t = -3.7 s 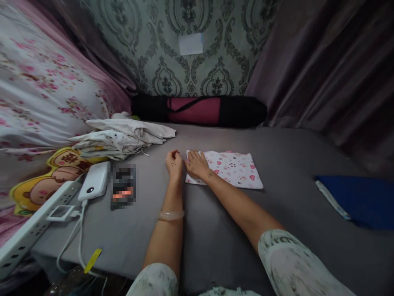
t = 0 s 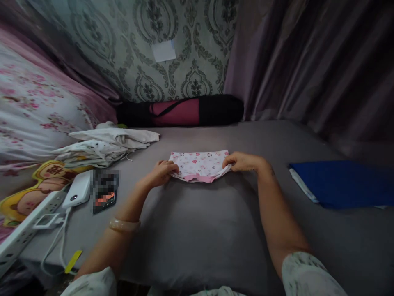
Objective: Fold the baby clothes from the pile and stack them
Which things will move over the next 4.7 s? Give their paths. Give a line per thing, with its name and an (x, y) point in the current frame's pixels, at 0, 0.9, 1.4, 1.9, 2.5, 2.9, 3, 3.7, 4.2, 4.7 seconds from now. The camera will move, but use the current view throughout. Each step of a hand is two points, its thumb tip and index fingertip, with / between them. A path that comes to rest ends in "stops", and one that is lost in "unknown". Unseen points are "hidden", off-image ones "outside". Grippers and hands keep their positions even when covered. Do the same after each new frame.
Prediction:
left hand: (166, 178)/(178, 175) (192, 163)/(186, 157) (188, 163)/(184, 158) (174, 154)/(178, 153) (158, 153)/(163, 153) (156, 153)/(162, 153) (156, 153)/(161, 153) (196, 165)/(193, 156) (197, 163)/(194, 158) (194, 160)/(189, 152)
right hand: (235, 170)/(223, 171) (212, 160)/(219, 152) (195, 163)/(199, 154) (184, 164)/(188, 156) (173, 163)/(177, 156) (166, 162)/(168, 155) (166, 163)/(167, 156) (200, 166)/(199, 156) (200, 165)/(200, 156) (204, 160)/(206, 152)

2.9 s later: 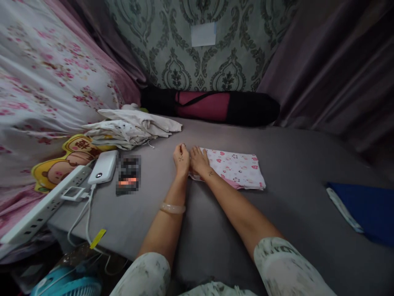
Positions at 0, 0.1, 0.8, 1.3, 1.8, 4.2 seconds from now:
folded pink-patterned baby top: (226, 168) (226, 168) (226, 168) (226, 168) (226, 168) (298, 178)
left hand: (183, 145)/(187, 145) (182, 145)/(186, 146) (222, 165)/(219, 154) (224, 163)/(218, 156) (221, 159)/(214, 150) (287, 163)/(277, 160)
right hand: (190, 156)/(191, 148) (190, 157)/(190, 149) (227, 167)/(225, 156) (227, 165)/(226, 156) (231, 161)/(233, 152) (335, 186)/(339, 188)

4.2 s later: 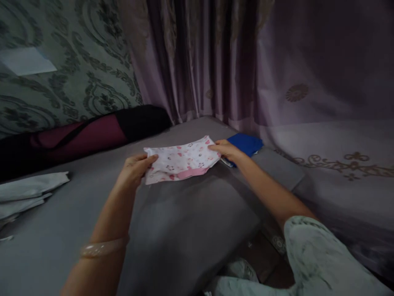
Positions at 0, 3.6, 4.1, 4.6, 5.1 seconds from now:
folded pink-patterned baby top: (182, 160) (209, 154) stops
white long-sleeved baby shirt: (28, 191) (28, 191) (16, 192) (14, 168) (99, 165)
left hand: (167, 154)/(164, 155) outside/(6, 212) outside outside outside
right hand: (207, 149)/(209, 149) (194, 170)/(187, 161) (187, 174)/(186, 168) (186, 173)/(185, 168) (143, 171)/(146, 145)

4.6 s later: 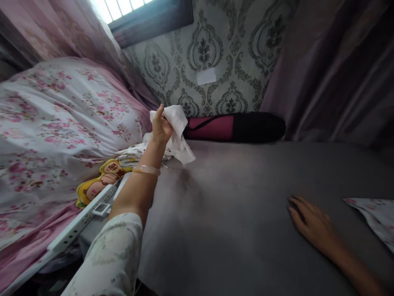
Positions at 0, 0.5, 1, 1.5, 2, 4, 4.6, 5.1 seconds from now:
white long-sleeved baby shirt: (175, 134) (217, 152) (220, 163) (238, 199) (243, 198) (251, 160) (247, 152) (285, 130)
left hand: (164, 104)/(174, 107) (200, 82)/(218, 93) (190, 128)/(194, 129) (192, 185)/(190, 183) (219, 187)/(218, 183) (214, 119)/(210, 122) (212, 100)/(212, 105) (166, 87)/(168, 72)
right hand: (290, 209)/(287, 201) (254, 180)/(264, 156) (273, 159)/(266, 161) (266, 187)/(266, 187) (270, 183)/(265, 182) (319, 140)/(307, 144) (310, 100)/(303, 106) outside

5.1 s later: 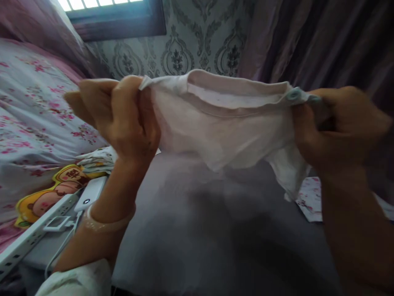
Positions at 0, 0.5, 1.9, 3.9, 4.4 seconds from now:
white long-sleeved baby shirt: (222, 127) (209, 210) (206, 189) (205, 186) (204, 184)
left hand: (142, 96)/(143, 84) (183, 154)/(182, 156) (199, 164)/(197, 159) (224, 213)/(226, 216) (225, 216)/(225, 219)
right hand: (298, 110)/(296, 99) (232, 157)/(232, 160) (222, 161)/(221, 156) (273, 172)/(270, 173) (222, 165)/(225, 160)

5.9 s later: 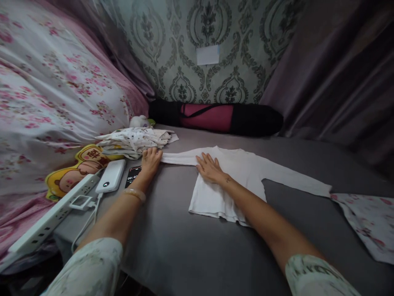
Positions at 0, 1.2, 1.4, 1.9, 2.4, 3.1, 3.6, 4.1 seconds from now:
left hand: (160, 156)/(161, 156) (196, 150)/(196, 151) (182, 153)/(182, 153) (182, 149)/(181, 145) (191, 165)/(186, 165) (198, 198)/(191, 201) (195, 201)/(195, 199) (192, 201)/(193, 200)
right hand: (197, 166)/(197, 158) (235, 156)/(242, 150) (235, 156)/(242, 150) (235, 157)/(243, 150) (251, 165)/(251, 157) (266, 217)/(268, 223) (270, 226)/(261, 220) (270, 225)/(268, 228)

